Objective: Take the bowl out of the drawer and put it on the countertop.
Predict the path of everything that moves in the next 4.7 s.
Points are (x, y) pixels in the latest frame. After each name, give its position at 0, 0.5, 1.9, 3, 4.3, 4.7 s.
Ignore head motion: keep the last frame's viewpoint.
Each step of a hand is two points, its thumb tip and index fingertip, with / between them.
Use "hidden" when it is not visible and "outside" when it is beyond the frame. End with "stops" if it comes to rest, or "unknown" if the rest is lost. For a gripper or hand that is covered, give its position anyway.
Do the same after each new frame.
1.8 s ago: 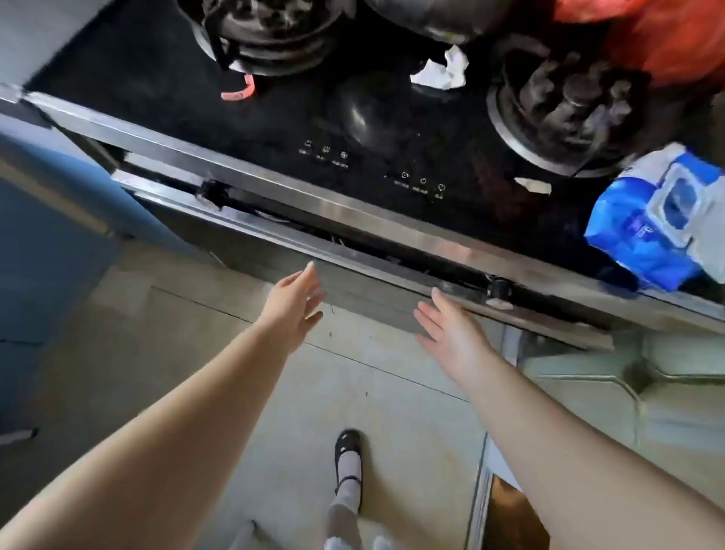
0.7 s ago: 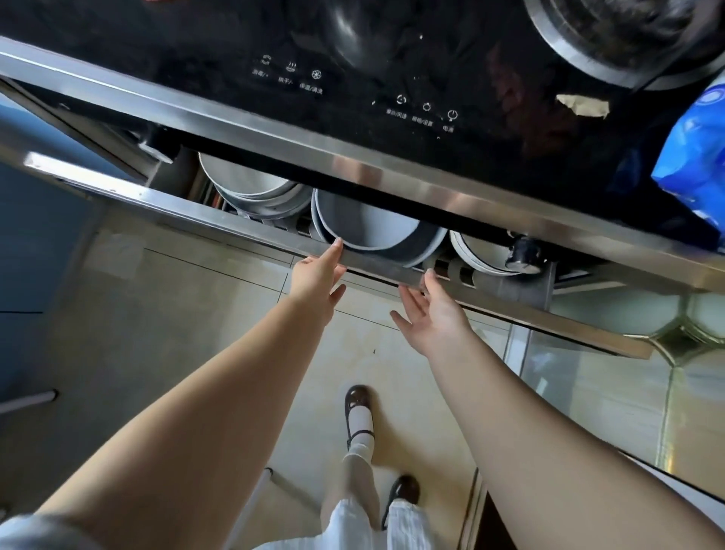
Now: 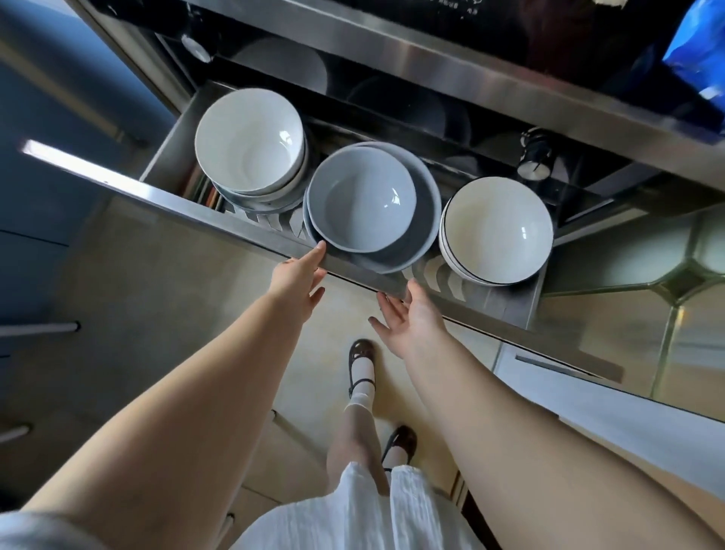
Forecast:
steel dish drawer: (346, 221) (338, 241) (249, 128) stops
white bowl with black rim: (498, 229) (498, 229) (440, 263) (447, 272) outside outside
deep white bowls with lettering: (491, 240) (491, 240) hidden (444, 316) (67, 374) outside
left hand: (329, 242)/(324, 257) (322, 265)/(314, 273) (459, 257)/(434, 243) (459, 268)/(465, 258) unknown
right hand: (406, 276)/(395, 286) (398, 290)/(383, 311) (533, 224)/(538, 202) (579, 258)/(560, 253) outside outside

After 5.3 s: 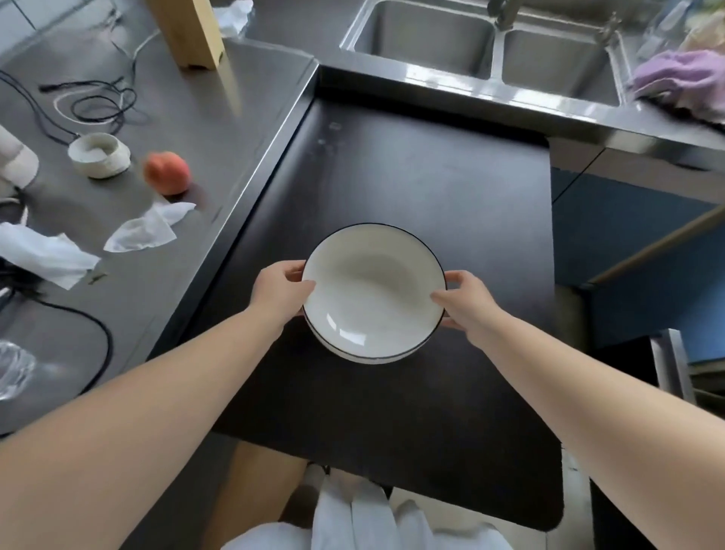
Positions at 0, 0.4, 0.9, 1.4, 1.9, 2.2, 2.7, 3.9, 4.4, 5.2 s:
white bowl with black rim: (374, 290) (377, 284) (373, 276) (364, 216) (354, 157) (353, 133) (351, 104) (351, 84) (352, 66) (340, 160)
deep white bowls with lettering: (373, 308) (374, 301) (373, 295) (360, 228) (349, 168) (349, 147) (350, 122) (347, 89) stops
left hand: (310, 285)/(314, 264) (315, 279)/(297, 259) (329, 308)/(313, 279) (319, 232)/(314, 208) (315, 167)/(307, 152) (317, 145)/(309, 126) (319, 115)/(296, 102) (316, 90)/(315, 83) (313, 77)/(317, 61) (304, 178)/(302, 150)
right hand: (436, 296)/(437, 276) (432, 293)/(442, 275) (422, 305)/(440, 272) (402, 237)/(417, 209) (383, 178)/(401, 164) (378, 152)/(393, 139) (373, 117)/(385, 108) (374, 96)/(377, 87) (381, 90)/(383, 62) (377, 176)/(376, 141)

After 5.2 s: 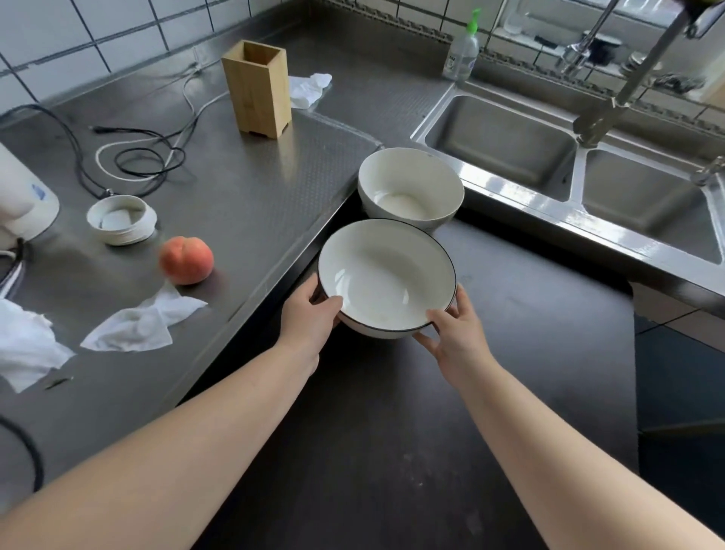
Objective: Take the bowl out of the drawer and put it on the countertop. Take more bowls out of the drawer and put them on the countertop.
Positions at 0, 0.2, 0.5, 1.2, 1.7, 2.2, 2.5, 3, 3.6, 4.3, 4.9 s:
white bowl with black rim: (386, 276) (375, 281) (368, 280) (364, 266) stops
left hand: (340, 304)/(346, 271) (330, 308)/(334, 275) (323, 305)/(322, 272) (314, 284)/(309, 260) (305, 292)/(299, 276) (471, 483)/(479, 460) outside unknown
right hand: (428, 317)/(435, 275) (416, 319)/(426, 279) (405, 319)/(419, 280) (394, 301)/(414, 269) (413, 306)/(441, 292) outside/(649, 536) outside unknown

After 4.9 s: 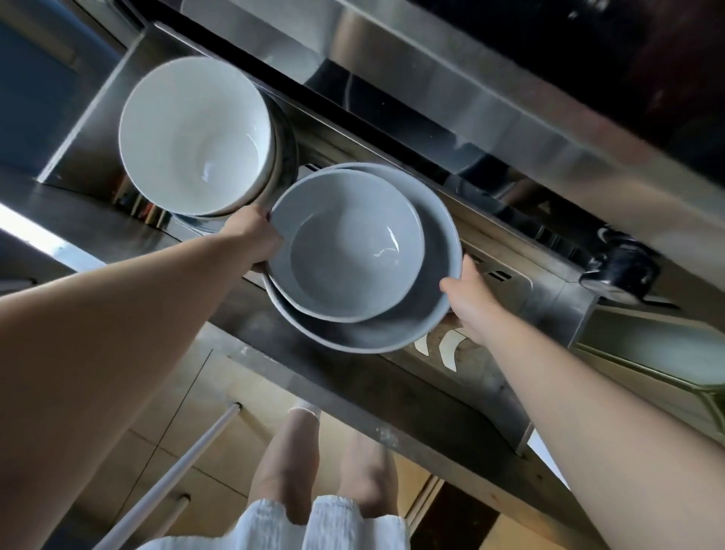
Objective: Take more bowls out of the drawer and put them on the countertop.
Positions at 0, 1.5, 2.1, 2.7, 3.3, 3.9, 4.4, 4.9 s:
large blue-gray bowl: (379, 266) hidden outside outside outside outside outside outside
smaller blue-gray bowl: (344, 245) hidden outside outside outside outside outside outside

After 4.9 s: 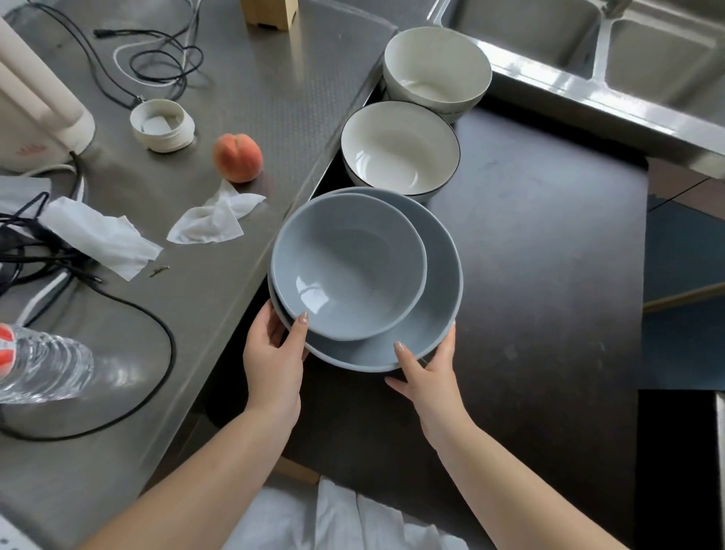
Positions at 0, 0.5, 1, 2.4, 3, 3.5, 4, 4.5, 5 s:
smaller blue-gray bowl: (349, 265) (349, 264) (350, 262) (481, 483) (458, 453) (471, 450) stops
left hand: (302, 313)/(287, 291) (304, 297)/(274, 264) (296, 288)/(283, 248) (405, 511)/(394, 447) (390, 482)/(374, 423) (407, 451)/(393, 399) outside outside outside
right hand: (396, 345)/(450, 310) (426, 311)/(477, 283) (400, 303)/(395, 271) (537, 538)/(529, 496) (505, 504)/(497, 456) (526, 475)/(534, 441) outside outside outside

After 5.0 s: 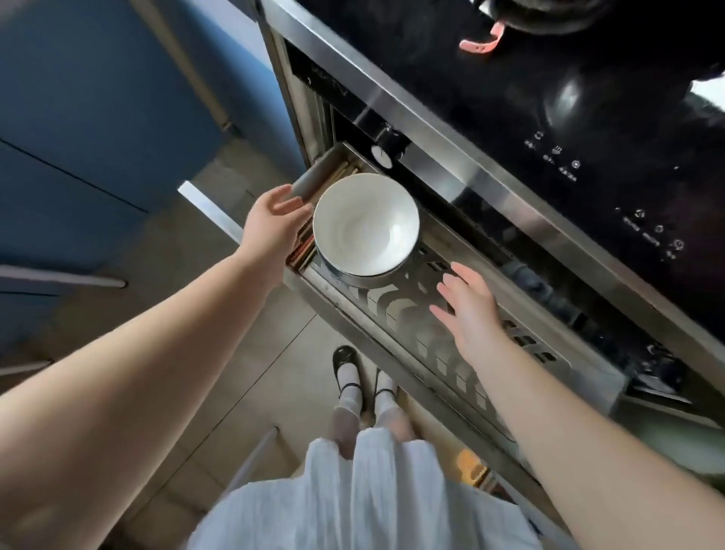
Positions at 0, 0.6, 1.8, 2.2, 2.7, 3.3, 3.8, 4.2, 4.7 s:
stack of white and steel bowls: (366, 227) (367, 227) (388, 255) (284, 262) outside outside outside outside outside
left hand: (313, 207)/(293, 188) (323, 221)/(324, 225) (318, 243)/(316, 251) (183, 289)/(199, 279) outside outside outside outside outside
right hand: (444, 281)/(450, 263) (400, 223)/(426, 233) (446, 275)/(439, 273) (365, 260)/(369, 241) outside outside outside outside outside

